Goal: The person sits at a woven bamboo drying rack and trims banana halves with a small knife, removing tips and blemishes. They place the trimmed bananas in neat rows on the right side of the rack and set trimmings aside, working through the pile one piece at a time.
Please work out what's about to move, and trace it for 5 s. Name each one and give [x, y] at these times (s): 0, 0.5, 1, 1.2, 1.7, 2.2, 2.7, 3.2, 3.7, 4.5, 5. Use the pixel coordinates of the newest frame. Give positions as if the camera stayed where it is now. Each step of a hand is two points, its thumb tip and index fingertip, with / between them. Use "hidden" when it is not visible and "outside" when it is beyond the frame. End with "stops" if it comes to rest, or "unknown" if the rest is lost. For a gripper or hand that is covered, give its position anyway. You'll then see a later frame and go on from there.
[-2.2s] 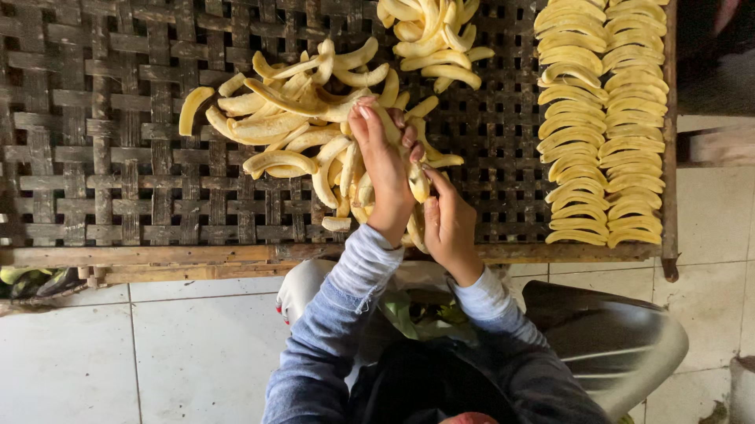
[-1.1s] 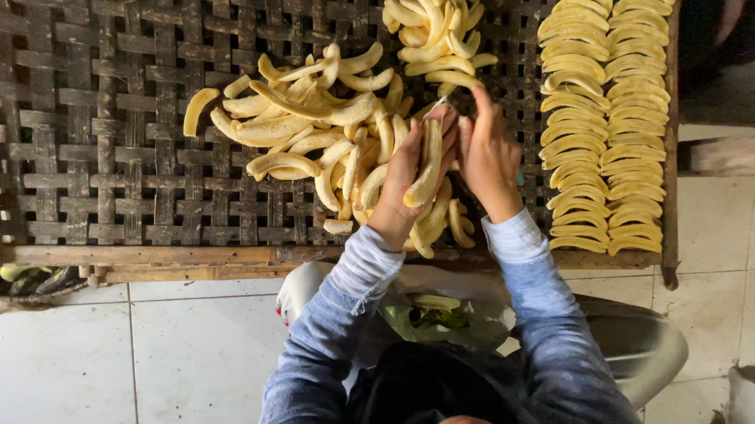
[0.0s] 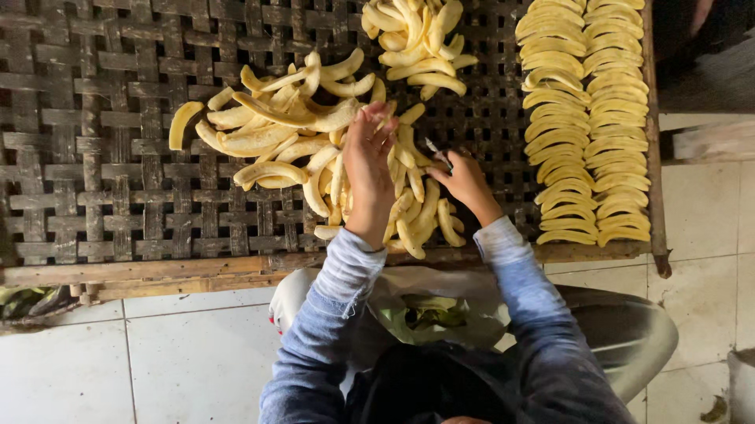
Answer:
small knife with teal handle: [446, 161] [475, 159] [504, 182] [438, 211] [421, 216] [442, 190] [462, 166] [482, 141] [457, 156] [436, 146] [513, 212]
peeled banana piece: [434, 167] [450, 161] [435, 160] [405, 155] [388, 159] [401, 167] [413, 170] [428, 179] [422, 176] [420, 178] [413, 166]
left hand: [357, 114]/[378, 106] [401, 112]/[415, 108] [439, 130]/[441, 100] [371, 117]/[394, 109] [342, 116]/[361, 112] [365, 121]/[382, 121] [395, 126]/[407, 132] [415, 126]/[448, 120] [403, 123]/[430, 103] [365, 119]/[428, 111] [359, 119]/[412, 105]
right hand: [427, 171]/[440, 161] [457, 161]/[466, 151] [471, 181]/[494, 142] [443, 211]/[441, 180] [424, 218]/[424, 189] [419, 188]/[417, 159] [431, 163]/[422, 137] [460, 127]/[468, 106] [424, 152]/[430, 139] [425, 151]/[427, 139] [467, 222]/[472, 224]

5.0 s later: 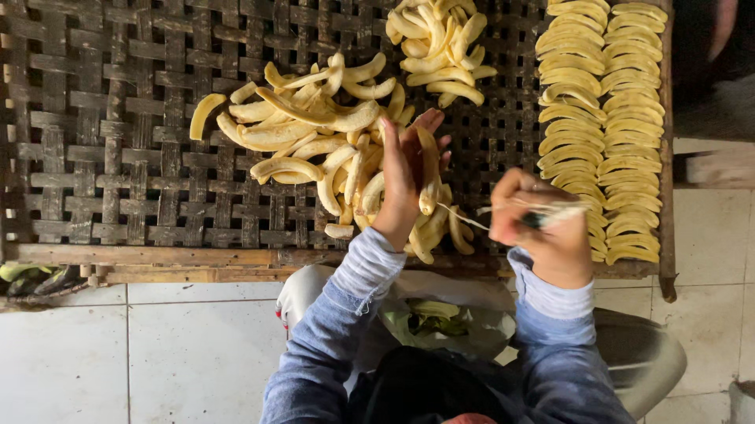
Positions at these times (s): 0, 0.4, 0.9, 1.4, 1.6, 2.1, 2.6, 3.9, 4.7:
small knife with teal handle: [534, 218] [458, 179] [477, 110] [474, 229] [495, 232] [474, 207] [447, 211] hidden [471, 173]
peeled banana piece: [431, 170] [430, 168] [431, 49] stops
peeled banana piece: [457, 232] [457, 232] [457, 232] [463, 226] [473, 226] [428, 164] [406, 153] [426, 167] [438, 167]
left hand: [382, 119]/[434, 109] [399, 120]/[425, 110] [407, 118]/[401, 104] [427, 130]/[435, 123] [436, 136]/[442, 131] [389, 124]/[408, 104] [367, 125]/[383, 102] [410, 127]/[424, 129] [405, 122]/[444, 109]
right hand: [487, 225]/[492, 227] [430, 167]/[426, 163] [454, 116]/[472, 118] [456, 239]/[468, 220] [470, 231]/[471, 224] [451, 191]/[441, 192] [436, 214]/[436, 179] [439, 168]/[437, 140] [441, 154]/[440, 156]

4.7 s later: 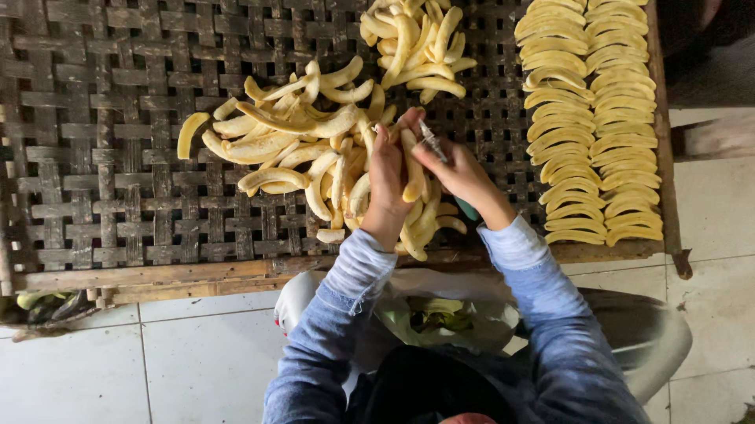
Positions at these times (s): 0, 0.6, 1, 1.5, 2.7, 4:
small knife with teal handle: [448, 167] [447, 107] [430, 164] [469, 181] hidden [441, 131]
peeled banana piece: [414, 165] [414, 58] stops
peeled banana piece: hidden hidden [412, 159] [432, 166] [389, 166] [413, 131]
left hand: [378, 123]/[416, 106] [368, 129]/[378, 117] [362, 132]/[372, 122] [413, 126]/[410, 106] [353, 126]/[368, 118] [357, 133]/[369, 121]
right hand: [417, 151]/[417, 154] [420, 116]/[433, 117] [412, 177]/[428, 162] [441, 185]/[443, 190] [410, 191]/[407, 164] [412, 123]/[417, 126]

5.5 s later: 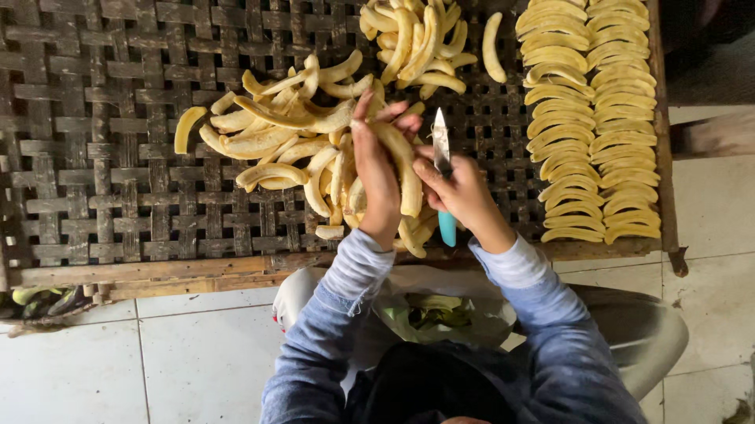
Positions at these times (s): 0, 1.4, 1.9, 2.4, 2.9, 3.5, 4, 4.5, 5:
small knife with teal handle: [444, 174] hidden hidden [435, 161] [450, 96] [456, 235] [500, 228] [497, 194] [427, 211]
peeled banana piece: [403, 165] [404, 171] [414, 174] [404, 168] [424, 46] stops
peeled banana piece: hidden hidden hidden hidden hidden hidden [448, 236] [458, 156] [385, 164]
left hand: [355, 124]/[369, 93] [373, 131]/[386, 127] [389, 132]/[409, 123] [351, 124]/[385, 105] [338, 126]/[345, 112] [374, 125]/[388, 118] [374, 124]/[387, 120] [399, 134]/[423, 99] [334, 121]/[351, 109]
right hand: [419, 169]/[414, 165] [408, 181]/[400, 154] [408, 154]/[401, 131] [409, 149]/[419, 165] [406, 82]/[417, 81] [437, 246]/[421, 226] [467, 235]/[454, 226] [480, 177]/[460, 185] [427, 215]/[420, 192]

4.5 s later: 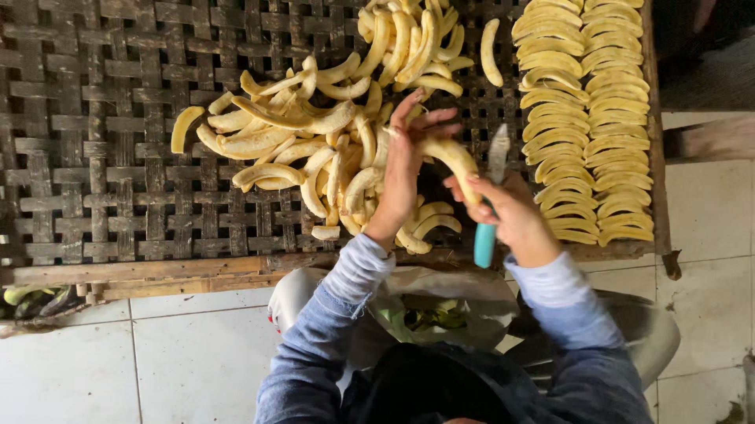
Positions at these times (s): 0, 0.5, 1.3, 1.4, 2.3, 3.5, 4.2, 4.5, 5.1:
small knife with teal handle: [492, 194] [423, 210] hidden hidden [443, 148] [447, 222] [468, 220] [435, 253] [480, 207]
peeled banana piece: [453, 157] [383, 164] [385, 162] [385, 162] [408, 162] [421, 48] stops
peeled banana piece: [409, 240] [409, 240] [409, 240] [409, 240] [409, 240] [409, 240] [409, 240] [403, 230] [433, 169]
left hand: [394, 133]/[419, 99] [331, 120]/[347, 109] [344, 120]/[358, 118] [347, 120]/[361, 117] [373, 124]/[405, 109] [347, 124]/[347, 117] [365, 133]/[375, 123] [362, 127]/[369, 118] [340, 115]/[346, 91]
right hand: [475, 177]/[456, 185] [422, 214]/[415, 191] [407, 192]/[404, 167] [406, 188]/[403, 162] [414, 137]/[413, 114] [426, 235]/[423, 211] [436, 233]/[435, 215] [401, 252]/[416, 231] [461, 186]/[440, 193]

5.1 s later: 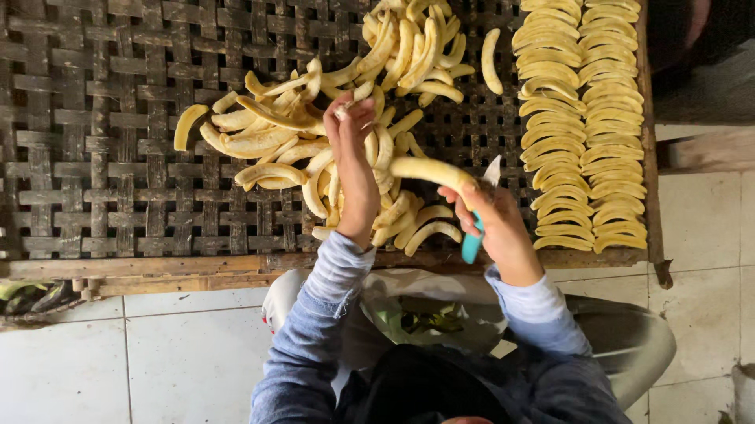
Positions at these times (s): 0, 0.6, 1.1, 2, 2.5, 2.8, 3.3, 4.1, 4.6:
small knife with teal handle: [481, 210] [469, 158] [423, 188] hidden hidden hidden hidden [457, 65] [424, 166]
peeled banana piece: [436, 172] [365, 157] [357, 153] [359, 153] [372, 156] [385, 160] [394, 166] [421, 57] [421, 57]
left hand: [347, 116]/[353, 94] [323, 125]/[311, 104] [312, 123]/[319, 101] [326, 120]/[334, 106] [342, 120]/[356, 109] [361, 118]/[375, 116] [374, 137]/[392, 119] [334, 125]/[341, 110] [352, 130]/[368, 117]
right hand: [464, 188]/[442, 195] [457, 139]/[450, 138] [429, 192]/[423, 162] [396, 197]/[387, 168] [394, 180]/[381, 152] [401, 169]/[385, 137] [400, 147]/[392, 121] [425, 67]/[437, 68] [414, 163]/[423, 149]

